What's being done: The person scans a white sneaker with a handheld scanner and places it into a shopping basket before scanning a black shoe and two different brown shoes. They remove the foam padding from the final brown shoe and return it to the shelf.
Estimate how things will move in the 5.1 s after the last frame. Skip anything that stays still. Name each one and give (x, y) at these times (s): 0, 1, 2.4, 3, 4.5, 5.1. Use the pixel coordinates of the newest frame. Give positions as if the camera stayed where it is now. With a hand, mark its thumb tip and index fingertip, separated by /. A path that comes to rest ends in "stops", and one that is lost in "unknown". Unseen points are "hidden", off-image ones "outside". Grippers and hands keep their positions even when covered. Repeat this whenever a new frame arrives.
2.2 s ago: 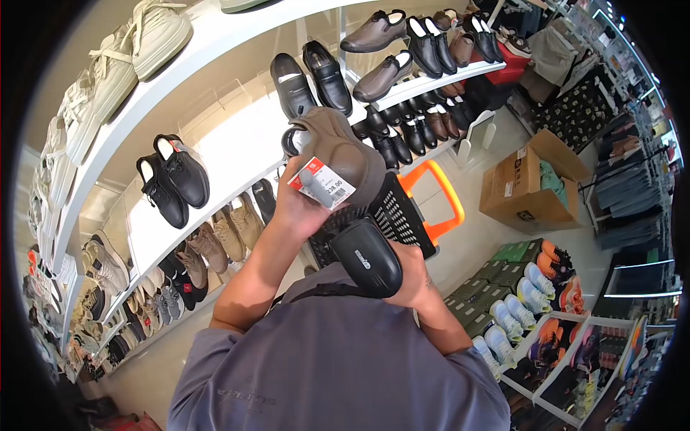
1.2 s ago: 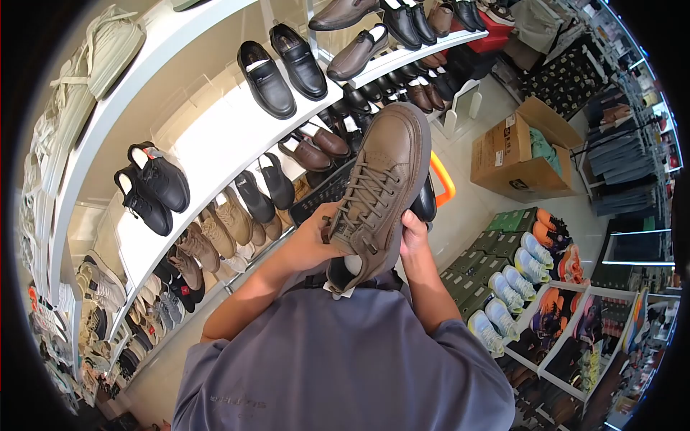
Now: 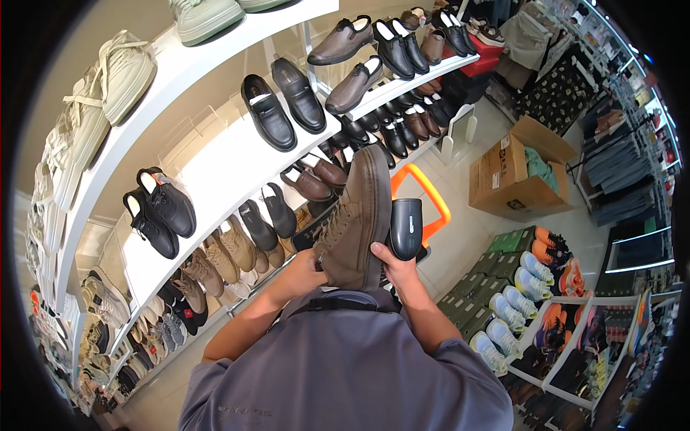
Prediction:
brown lace-up shoe: (356, 221) (359, 221) (361, 220) (350, 221) (355, 217) (397, 198)
black handheld scanner: (405, 228) (408, 226) (407, 226) (395, 222) (396, 221) (434, 208)
white foam padding: hidden hidden hidden hidden (307, 265) (260, 234)
left hand: (340, 275)/(345, 250) (335, 270)/(332, 246) (339, 260)/(343, 238) (324, 265)/(326, 246) (318, 275)/(301, 252) (248, 242)/(238, 217)
right hand: (371, 248)/(387, 219) (376, 243)/(389, 217) (376, 241)/(389, 212) (368, 238)/(377, 212) (369, 238)/(377, 211) (422, 207)/(394, 190)

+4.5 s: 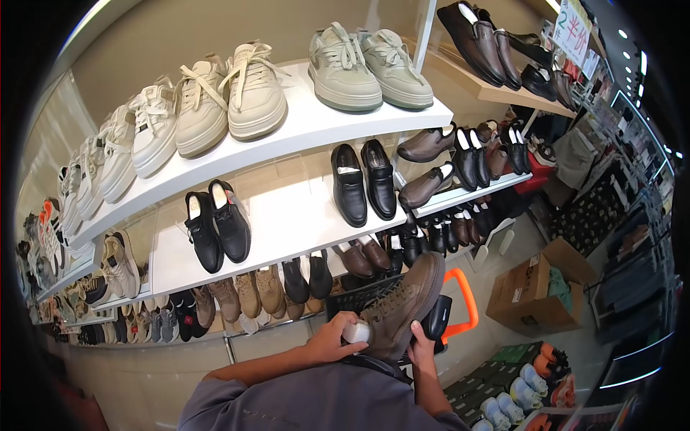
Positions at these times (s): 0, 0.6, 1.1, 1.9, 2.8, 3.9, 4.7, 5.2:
brown lace-up shoe: (404, 305) (447, 299) (448, 316) (446, 320) (451, 313) (442, 305) (433, 303) (430, 309)
black handheld scanner: (437, 317) (473, 314) hidden hidden (473, 328) (471, 315) (460, 315) (458, 319)
white foam padding: (357, 333) (333, 296) (343, 311) (373, 327) (428, 353) (410, 321) (401, 363) (398, 357)
left hand: (365, 344)/(354, 321) (322, 300)/(315, 274) (331, 310)/(330, 275) (362, 334)/(356, 280) (422, 383)/(438, 332) (408, 333)/(402, 277) (388, 377)/(405, 338) (385, 392)/(414, 332)
right hand: (412, 325)/(423, 304) (465, 311)/(445, 292) (456, 313)/(435, 299) (452, 317)/(433, 305) (470, 326)/(443, 304) (465, 313)/(439, 294) (451, 316)/(425, 300) (448, 320)/(420, 303)

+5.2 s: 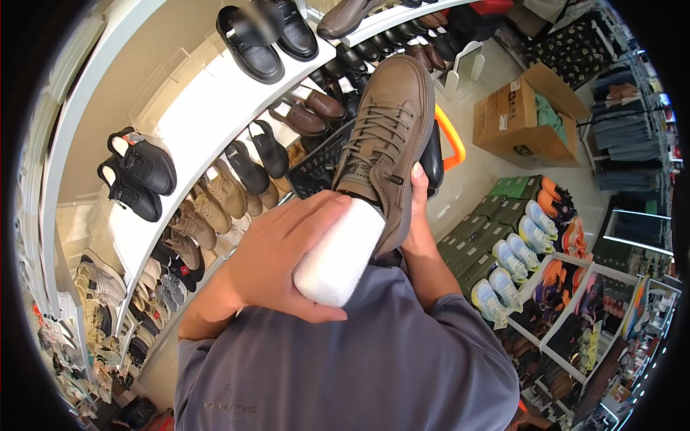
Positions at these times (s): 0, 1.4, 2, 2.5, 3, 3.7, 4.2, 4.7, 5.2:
brown lace-up shoe: (388, 151) (374, 149) (367, 143) (378, 148) (364, 156) (326, 150) (231, 156) (187, 131) (171, 117)
black handheld scanner: (433, 157) (423, 145) (420, 137) (425, 146) (417, 150) (390, 175) (348, 160) (328, 166) (313, 167)
white foam padding: (340, 251) (359, 214) (350, 213) (361, 209) hidden hidden (187, 177) hidden hidden
left hand: (343, 306)/(350, 203) (349, 239)/(356, 209) (340, 233)/(339, 210) (345, 232)/(344, 206) (335, 227)/(333, 216) (266, 165)/(289, 158) (231, 175)/(223, 166) (186, 148)/(179, 148) (166, 126)/(159, 129)
right hand: (418, 161)/(374, 146) (404, 156)/(372, 147) (398, 154)/(375, 144) (407, 155)/(375, 147) (389, 164)/(385, 147) (342, 192)/(365, 153) (316, 177)/(327, 154) (300, 185)/(312, 167) (286, 185)/(298, 170)

